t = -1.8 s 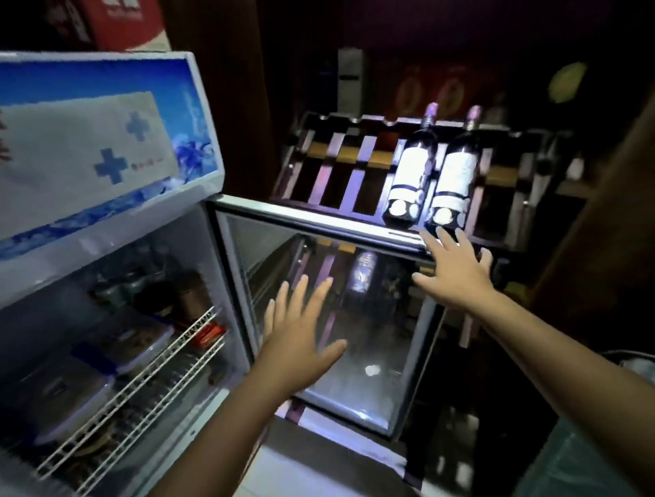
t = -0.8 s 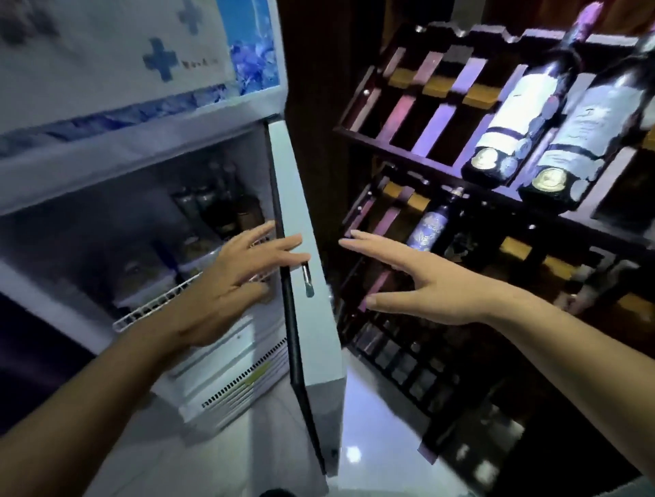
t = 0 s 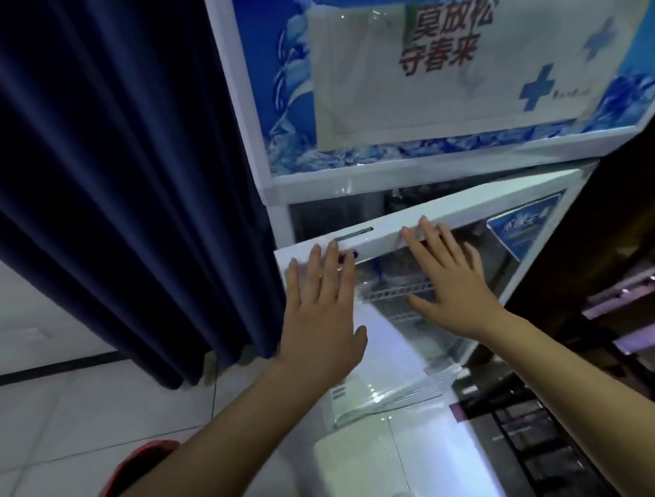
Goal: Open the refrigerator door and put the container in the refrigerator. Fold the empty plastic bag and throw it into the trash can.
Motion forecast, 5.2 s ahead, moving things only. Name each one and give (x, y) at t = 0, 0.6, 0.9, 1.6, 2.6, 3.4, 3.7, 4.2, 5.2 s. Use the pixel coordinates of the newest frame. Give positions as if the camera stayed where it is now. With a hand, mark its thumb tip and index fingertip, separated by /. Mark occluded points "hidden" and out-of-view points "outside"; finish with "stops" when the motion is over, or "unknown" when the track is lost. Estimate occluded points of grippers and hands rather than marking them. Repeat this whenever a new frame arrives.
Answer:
glass refrigerator door: (414, 292) (433, 278) (450, 280) (450, 280) hidden hidden hidden hidden hidden
left hand: (369, 318)/(343, 248) (333, 287)/(319, 238) (343, 288)/(328, 235) outside unknown
right hand: (404, 292)/(408, 227) (417, 271)/(408, 216) (402, 276)/(390, 228) outside outside outside unknown

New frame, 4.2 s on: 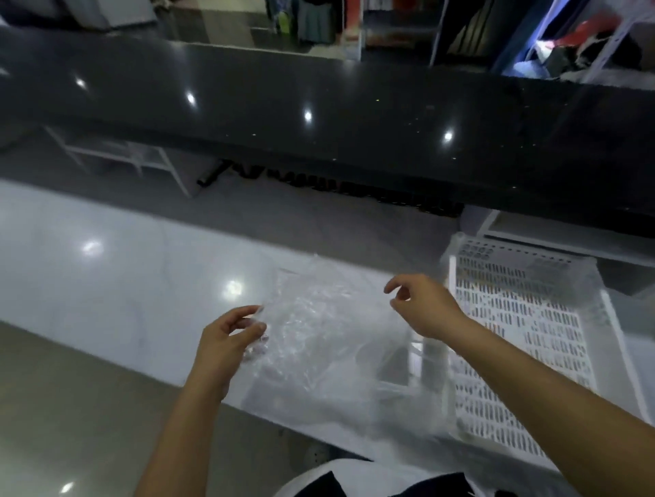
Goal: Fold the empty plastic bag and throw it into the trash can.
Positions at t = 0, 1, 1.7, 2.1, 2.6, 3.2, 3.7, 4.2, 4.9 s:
clear plastic bag: (330, 333) (312, 363) (299, 354) (295, 351) (335, 348) (298, 356) (286, 368) (299, 362) (304, 346)
left hand: (264, 327)/(262, 309) (263, 340)/(250, 330) (282, 352)/(238, 308) (268, 349)/(254, 309) (326, 348)/(336, 289) (329, 372)/(347, 345) (313, 327)/(301, 302) (269, 371)/(244, 347) (277, 338)/(272, 324)
right hand: (393, 300)/(383, 293) (343, 333)/(343, 295) (303, 347)/(320, 312) (300, 339)/(302, 302) (358, 278)/(347, 271) (324, 315)/(317, 294) (314, 336)/(313, 303) (327, 320)/(320, 294) (314, 373)/(319, 329)

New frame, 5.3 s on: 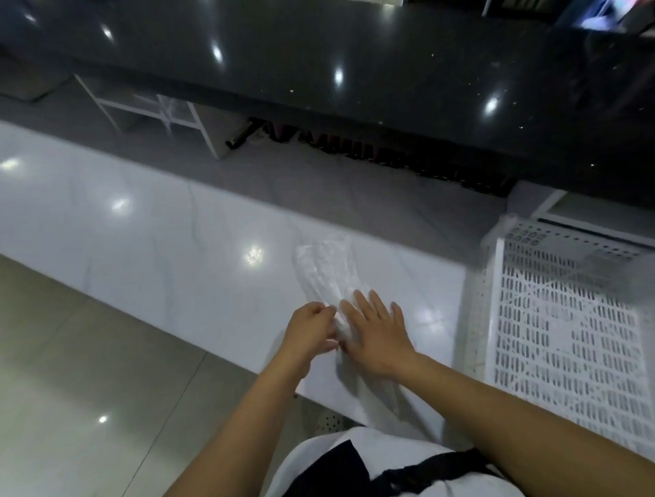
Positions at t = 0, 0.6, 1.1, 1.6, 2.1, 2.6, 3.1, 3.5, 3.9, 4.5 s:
clear plastic bag: (341, 307) (344, 288) (382, 280) (365, 318) (370, 326) (372, 310) (373, 325) (357, 369) (365, 387) outside
left hand: (330, 307)/(332, 311) (307, 281)/(289, 246) (374, 283)/(376, 270) (346, 295)/(353, 284) (365, 307)/(351, 276) (351, 301)/(363, 267) (349, 315)/(368, 307) (332, 384)/(344, 360) (318, 420)/(334, 389) outside
right hand: (341, 333)/(343, 296) (343, 328)/(339, 292) (399, 266)/(386, 256) (373, 308)/(381, 279) (374, 310)/(378, 280) (361, 356)/(365, 318) (375, 349)/(373, 322) (375, 385)/(373, 370) (352, 432)/(364, 384) outside

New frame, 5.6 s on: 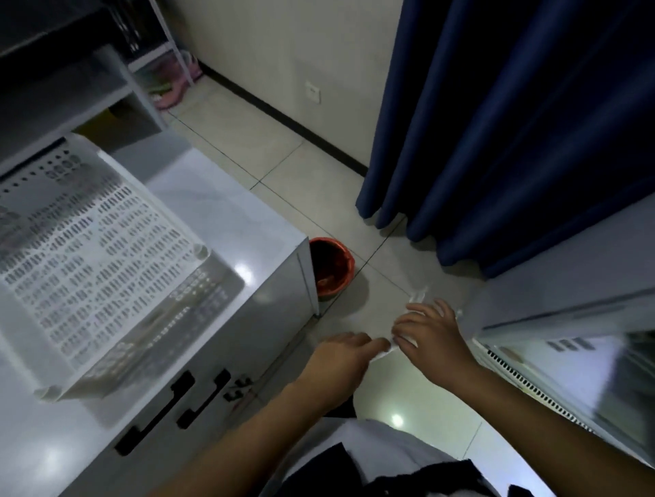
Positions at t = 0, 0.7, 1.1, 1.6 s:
clear plastic bag: (394, 340) (366, 203) (333, 233) (326, 266)
left hand: (360, 360)/(382, 347) (375, 244)/(361, 222) (365, 248)/(342, 240) (344, 272)/(329, 268)
right hand: (398, 343)/(395, 343) (401, 212)/(397, 191) (396, 227)/(391, 217) (374, 257)/(370, 249)

